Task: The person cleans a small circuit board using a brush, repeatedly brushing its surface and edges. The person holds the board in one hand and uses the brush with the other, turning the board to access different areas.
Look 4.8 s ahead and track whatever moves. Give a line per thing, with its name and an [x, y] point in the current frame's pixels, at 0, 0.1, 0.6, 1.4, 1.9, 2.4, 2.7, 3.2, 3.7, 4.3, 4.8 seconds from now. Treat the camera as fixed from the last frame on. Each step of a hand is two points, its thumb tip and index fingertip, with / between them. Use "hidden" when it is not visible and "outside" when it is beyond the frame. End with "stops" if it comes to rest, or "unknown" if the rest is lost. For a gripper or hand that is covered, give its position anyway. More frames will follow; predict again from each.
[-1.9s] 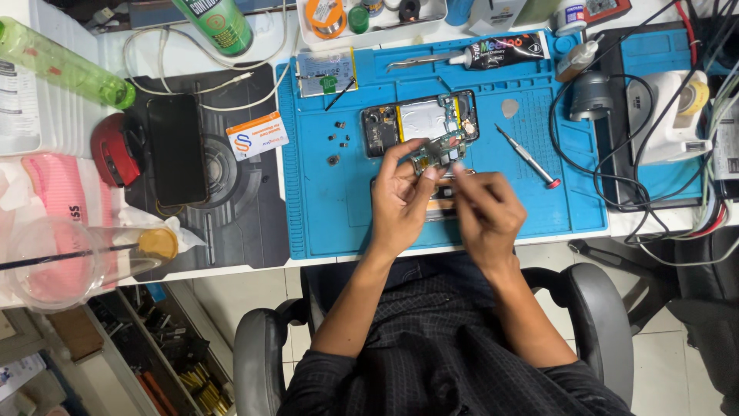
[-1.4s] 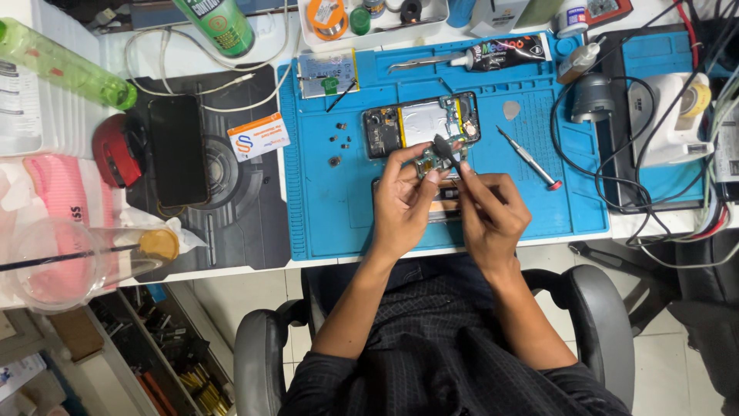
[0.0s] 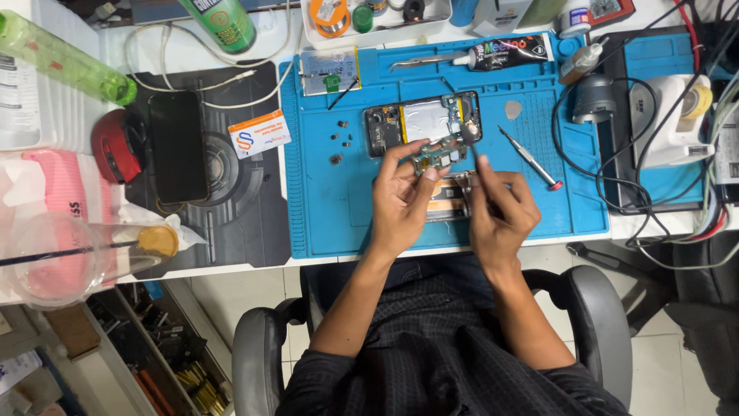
small green circuit board: [441, 151] [442, 153] [408, 141] [423, 150] [414, 144] [416, 143] [414, 143] [414, 146] [411, 135] [428, 141] [433, 143]
small black brush: [477, 159] [471, 162] [462, 167] [465, 162] [463, 161] [462, 161] [449, 171] [460, 166] [446, 173] [439, 181] [440, 179]
left hand: [432, 169]/[426, 143] [435, 171]/[426, 143] [408, 160]/[391, 132] [418, 161]/[403, 133] [412, 161]/[397, 131] [413, 162]/[398, 133] [413, 162]/[400, 132] [419, 165]/[407, 135] [407, 160]/[395, 127] [408, 162]/[418, 138] [413, 164]/[422, 139]
right hand: [474, 177]/[481, 157] [469, 180]/[475, 160] [465, 184]/[470, 163] [463, 183]/[470, 160] [461, 184]/[464, 162] [460, 184]/[463, 163] [456, 186]/[459, 164] [466, 183]/[471, 160] [455, 190]/[458, 170] [450, 194]/[451, 172] [449, 194]/[451, 173]

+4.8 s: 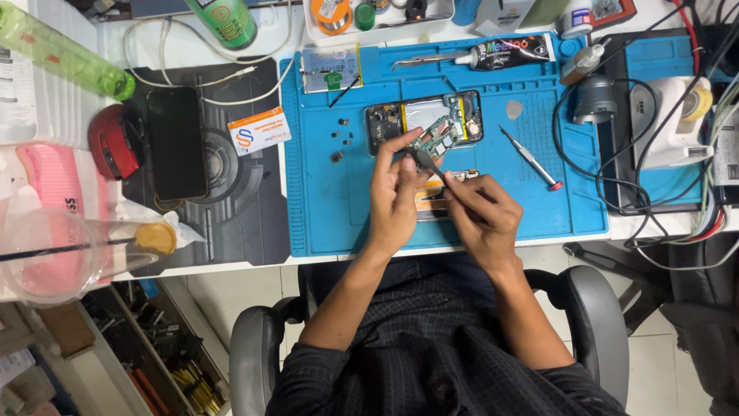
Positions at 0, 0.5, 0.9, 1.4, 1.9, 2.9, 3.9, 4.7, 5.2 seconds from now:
small green circuit board: [435, 140] [444, 142] [454, 151] [448, 154] [449, 153] [423, 136] [417, 134] [423, 135] [424, 138]
small black brush: [442, 177] [443, 175] [457, 170] [474, 163] [474, 162] [448, 172] [447, 171] [456, 172] [468, 168]
left hand: [415, 161]/[425, 136] [424, 160]/[433, 134] [429, 163]/[442, 140] [423, 162]/[441, 140] [425, 166]/[441, 142] [404, 154]/[414, 124] [395, 156]/[399, 125] [396, 160]/[403, 128] [399, 157]/[406, 127]
right hand: [451, 192]/[454, 170] [454, 191]/[455, 170] [457, 186]/[462, 165] [469, 178]/[477, 158] [469, 179]/[477, 158] [450, 188]/[453, 166] [448, 186]/[449, 163] [454, 187]/[457, 168] [464, 180]/[470, 164]

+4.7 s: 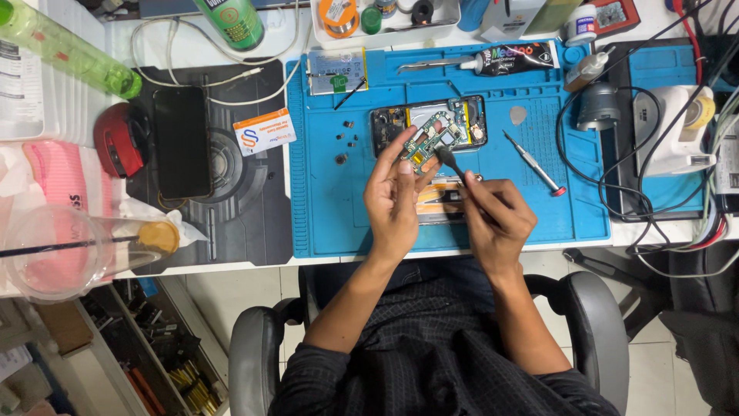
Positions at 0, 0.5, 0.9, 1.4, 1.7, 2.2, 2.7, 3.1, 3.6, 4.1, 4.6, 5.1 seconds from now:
small green circuit board: [431, 138] [432, 141] [437, 145] [445, 153] [451, 161] [456, 159] [451, 159] [451, 152] [442, 145] [439, 134] [433, 131] [430, 134]
small black brush: [462, 176] [474, 171] [464, 176] [466, 174] [478, 172] [486, 168] [470, 172] [451, 182] [445, 181] [445, 180] [443, 181] [455, 177]
left hand: [403, 162]/[410, 130] [406, 159]/[413, 129] [414, 164]/[423, 136] [422, 166]/[435, 138] [427, 168]/[441, 142] [432, 172]/[446, 147] [430, 168]/[443, 146] [430, 167]/[444, 142] [418, 159]/[436, 133] [409, 150]/[422, 127] [406, 151]/[415, 126] [407, 152]/[415, 127]
right hand: [459, 190]/[463, 172] [469, 184]/[476, 168] [465, 190]/[471, 171] [466, 188]/[473, 168] [470, 185]/[477, 163] [477, 184]/[486, 165] [465, 189]/[471, 169] [459, 193]/[463, 173] [451, 194]/[454, 173] [451, 199]/[451, 177] [450, 197]/[451, 176] [456, 196]/[457, 174]

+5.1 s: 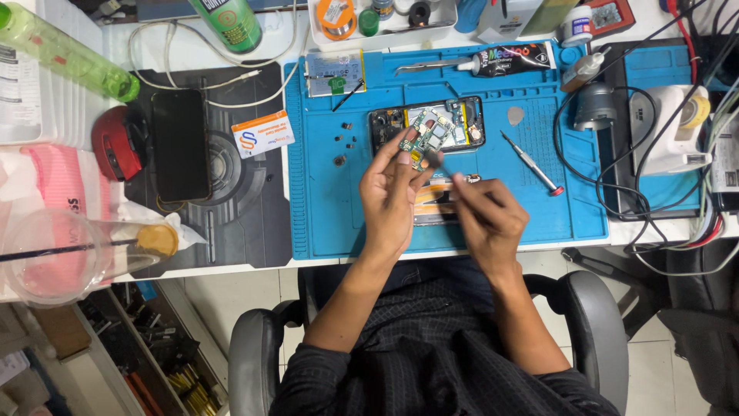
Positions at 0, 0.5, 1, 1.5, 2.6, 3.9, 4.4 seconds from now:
small green circuit board: [426, 135] [428, 141] [425, 148] [439, 155] [441, 149] [433, 150] [423, 145]
small black brush: [451, 177] [461, 175] [469, 172] [477, 167] [451, 177] [460, 171] [457, 171]
left hand: [403, 153]/[411, 128] [405, 157]/[414, 136] [407, 159]/[417, 139] [420, 163]/[430, 143] [419, 160]/[431, 140] [413, 155]/[426, 136] [404, 152]/[415, 134]
right hand: [453, 196]/[453, 174] [461, 189]/[468, 172] [469, 186]/[478, 167] [472, 183]/[482, 163] [457, 190]/[462, 171] stops

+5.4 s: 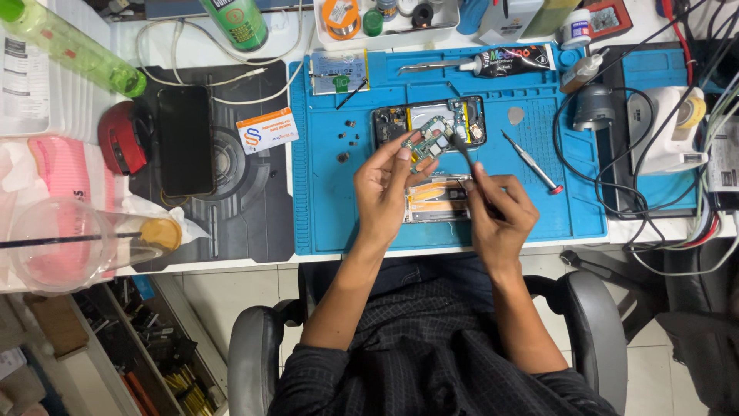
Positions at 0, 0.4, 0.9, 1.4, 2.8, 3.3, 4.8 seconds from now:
small green circuit board: [431, 139] [427, 138] [425, 134] [441, 153] [413, 166] [410, 158] [430, 160]
small black brush: [471, 164] [467, 164] [451, 171] [461, 166] [440, 192] [427, 187] [428, 185]
left hand: [404, 149]/[415, 130] [405, 149]/[415, 131] [405, 148]/[413, 127] [424, 161]/[436, 143] [374, 163]/[435, 124] [370, 145]/[432, 116] [392, 144]/[455, 133]
right hand: [464, 184]/[470, 164] [465, 185]/[471, 164] [453, 191]/[455, 169] [462, 179]/[468, 159] [425, 200]/[439, 175] [436, 214]/[428, 192] [437, 203]/[434, 181]

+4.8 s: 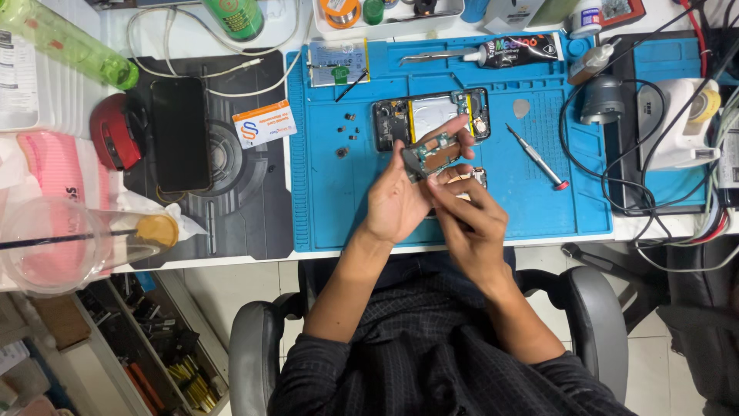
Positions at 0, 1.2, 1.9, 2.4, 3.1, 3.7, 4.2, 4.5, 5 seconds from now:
small green circuit board: [432, 155] [427, 154] [429, 152] [421, 147] [418, 147] [423, 147] [419, 145] [413, 142] [420, 146]
small black brush: [430, 180] [461, 156] [470, 153] [466, 165] [445, 180] [452, 177] [443, 184] [442, 181] [451, 182]
left hand: [393, 138]/[458, 126] [381, 142]/[451, 119] [381, 139]/[449, 114] [378, 135]/[442, 114] [378, 137]/[432, 120] [381, 140]/[428, 118] [382, 138]/[427, 117] [378, 141]/[422, 113] [385, 145]/[426, 118]
right hand: [438, 198]/[436, 176] [466, 184]/[463, 161] [476, 187]/[472, 160] [471, 193]/[466, 170] [467, 199]/[460, 176] [459, 203]/[454, 181] [459, 206]/[450, 183] [459, 203]/[450, 179] [471, 199]/[462, 179]

